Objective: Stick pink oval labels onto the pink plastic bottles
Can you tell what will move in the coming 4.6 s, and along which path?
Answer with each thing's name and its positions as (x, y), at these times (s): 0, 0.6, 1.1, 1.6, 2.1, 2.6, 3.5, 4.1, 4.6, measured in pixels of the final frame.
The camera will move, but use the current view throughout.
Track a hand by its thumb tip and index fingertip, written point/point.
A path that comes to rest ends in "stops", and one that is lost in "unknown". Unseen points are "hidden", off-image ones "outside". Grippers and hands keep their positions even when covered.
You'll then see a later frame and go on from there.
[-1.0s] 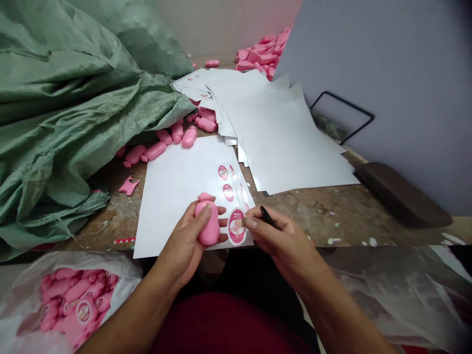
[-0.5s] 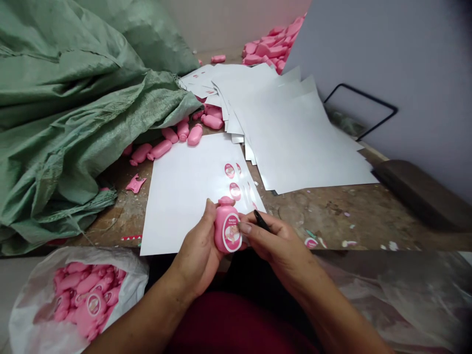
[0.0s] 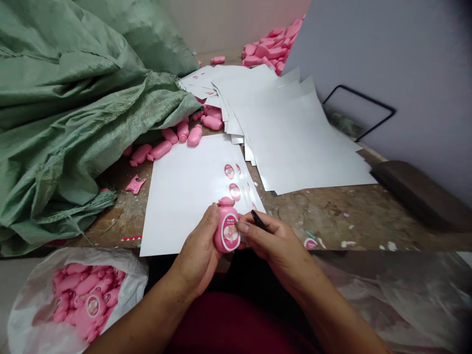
pink plastic bottle: (226, 226) (225, 224) (223, 221) (223, 230) (189, 236) hidden hidden hidden hidden
pink plastic bottle: (195, 136) (195, 136) (195, 136) (195, 136) (195, 136) (195, 136) (199, 130) (217, 183) (217, 187)
black tweezers: (259, 220) (258, 224) (259, 223) (255, 221) (258, 211) (264, 195) (240, 215) (252, 196) (253, 201)
pink oval label: (230, 232) (231, 231) (226, 228) (224, 237) (189, 237) hidden hidden hidden hidden
left hand: (213, 203)/(232, 203) (242, 222)/(234, 204) (247, 240)/(231, 200) (246, 258)/(231, 208) (187, 220)/(198, 217) (108, 244)/(112, 240) (205, 132)/(199, 129) (226, 183)/(223, 179) (226, 185)/(221, 177)
right hand: (234, 223)/(238, 231) (235, 225)/(241, 233) (232, 223)/(241, 215) (228, 222)/(234, 223) (237, 213)/(243, 214) (259, 205)/(257, 206) (237, 212)/(231, 213) (247, 193)/(246, 197) (251, 196)/(248, 201)

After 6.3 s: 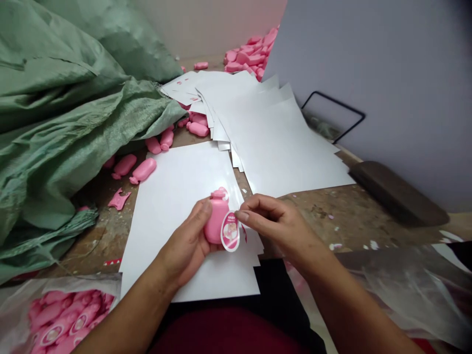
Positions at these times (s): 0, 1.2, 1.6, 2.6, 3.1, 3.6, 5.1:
pink plastic bottle: (217, 217) (215, 228) (197, 245) hidden hidden hidden hidden
pink plastic bottle: (144, 170) (144, 170) (144, 170) hidden (193, 190) (206, 189) (204, 189)
black tweezers: hidden (259, 215) (241, 213) (240, 192) (239, 196) stops
pink oval label: (230, 231) (218, 229) (201, 244) hidden hidden hidden hidden
left hand: (210, 197)/(224, 197) (232, 233)/(225, 210) (217, 276)/(208, 222) unknown
right hand: (236, 212)/(242, 221) (234, 209)/(237, 211) (223, 218)/(231, 206) (236, 192)/(233, 193) (235, 196)/(232, 198) stops

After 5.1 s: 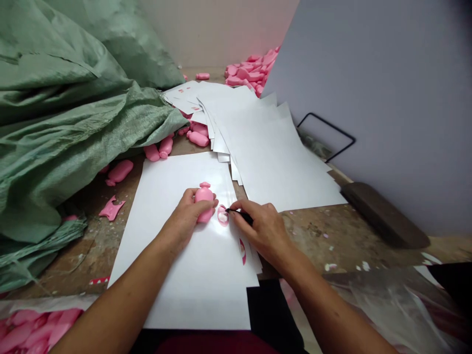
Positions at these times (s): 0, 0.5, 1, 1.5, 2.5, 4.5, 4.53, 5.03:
pink plastic bottle: (204, 203) (203, 203) (213, 248) (212, 265) (215, 265) hidden hidden hidden
black tweezers: (240, 214) (262, 242) (262, 244) (242, 254) (240, 249) hidden hidden hidden
white label backing sheet: (184, 230) (184, 230) (184, 230) (184, 230) (184, 230) (182, 252) (172, 274) (267, 180)
pink oval label: (223, 214) (234, 245) (238, 259) (219, 271) (219, 266) hidden hidden hidden
left hand: (218, 198)/(209, 192) (211, 199)/(206, 192) (216, 229)/(218, 219) (194, 230)/(216, 230) (207, 239)/(219, 231) outside/(7, 313) unknown
right hand: (234, 211)/(229, 210) (235, 247)/(233, 237) (240, 246)/(241, 246) (224, 259)/(229, 241) (223, 252)/(227, 238) (279, 346)/outside outside (368, 238)/(347, 236)

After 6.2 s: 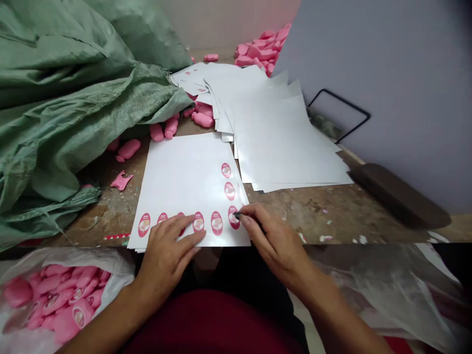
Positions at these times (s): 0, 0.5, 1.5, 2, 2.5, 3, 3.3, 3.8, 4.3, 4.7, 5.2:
pink plastic bottle: (128, 149) (128, 149) (128, 149) (128, 149) (128, 149) (189, 203) (184, 216) (192, 225) (195, 224) stops
black tweezers: (246, 218) (236, 213) (238, 224) (261, 200) (236, 203) (222, 220) (229, 215) (221, 218) stops
pink oval label: (217, 223) (217, 223) (220, 221) (235, 209) (217, 208) (200, 241) (205, 238) (193, 235) (194, 231) (195, 230) (199, 229)
left hand: (191, 243)/(203, 233) (212, 245)/(219, 223) (206, 234)/(207, 208) (191, 216)/(196, 194) (138, 147)/(141, 146) (193, 213)/(187, 194) (192, 219)/(194, 197) (179, 200)/(201, 200) (182, 202)/(202, 201) (185, 207)/(202, 200) (200, 219)/(201, 201)
right hand: (243, 217)/(238, 216) (232, 211)/(230, 213) (227, 224)/(224, 210) (238, 200)/(238, 200) (218, 204)/(221, 209) (198, 228)/(205, 228) (209, 220)/(216, 205) (204, 219)/(208, 207) (203, 215)/(210, 206) (203, 216)/(209, 206) (210, 215)/(209, 209)

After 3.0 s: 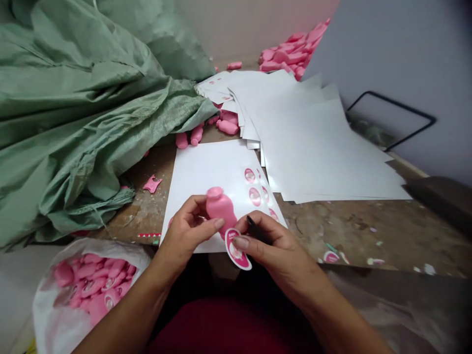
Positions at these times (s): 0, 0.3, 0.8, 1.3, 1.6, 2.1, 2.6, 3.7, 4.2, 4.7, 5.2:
pink plastic bottle: (221, 209) (215, 221) (225, 232) (228, 231) (227, 231) (226, 228) (220, 238) hidden hidden hidden hidden
pink plastic bottle: (181, 141) (181, 141) (181, 141) (181, 141) (181, 141) (181, 141) (181, 141) (185, 134) (210, 202) stops
black tweezers: (257, 230) (265, 225) (255, 228) (256, 225) (255, 224) (253, 227) (259, 217) (251, 221) (253, 224) (249, 224) (247, 224)
pink oval label: (237, 249) (243, 248) (229, 243) (230, 238) (230, 238) (233, 238) (220, 246) hidden hidden hidden hidden
left hand: (225, 220)/(217, 201) (224, 226)/(223, 203) (212, 206)/(230, 207) (215, 209)/(231, 208) (218, 213)/(232, 207) (232, 227)/(230, 208) (237, 269)/(226, 223) (191, 142)/(188, 133) (222, 202)/(215, 193) stops
right hand: (233, 235)/(238, 236) (244, 229)/(249, 214) (237, 227)/(241, 215) (236, 223)/(242, 215) (236, 224)/(241, 215) (242, 223)/(240, 217) (240, 219)/(255, 223) (243, 218)/(242, 222) stops

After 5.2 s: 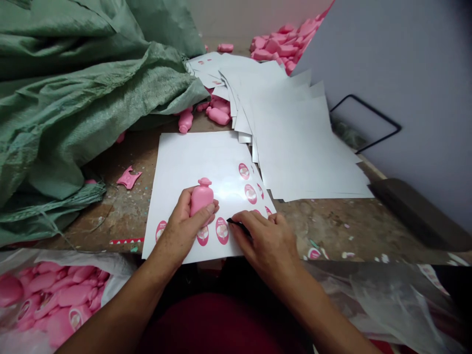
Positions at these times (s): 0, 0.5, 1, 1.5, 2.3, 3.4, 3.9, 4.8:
pink plastic bottle: (202, 202) (201, 200) (200, 202) (205, 206) (242, 247) (238, 248) (238, 257) hidden
black tweezers: (240, 225) (239, 225) (242, 228) (267, 242) (261, 230) (270, 230) (258, 228) (246, 225)
pink oval label: (222, 231) (222, 231) (222, 231) (237, 241) (233, 243) (225, 237) (229, 249) hidden
left hand: (216, 202)/(207, 190) (216, 202)/(209, 191) (210, 198)/(206, 190) (212, 199)/(205, 191) (206, 206)/(229, 206) (233, 226)/(226, 209) (254, 273)/(240, 223) (191, 123)/(186, 117)
right hand: (237, 221)/(235, 225) (235, 221)/(234, 224) (235, 224)/(232, 225) (239, 247)/(236, 239) (242, 230)/(247, 217) (256, 228)/(252, 221) (232, 232)/(239, 224) unknown

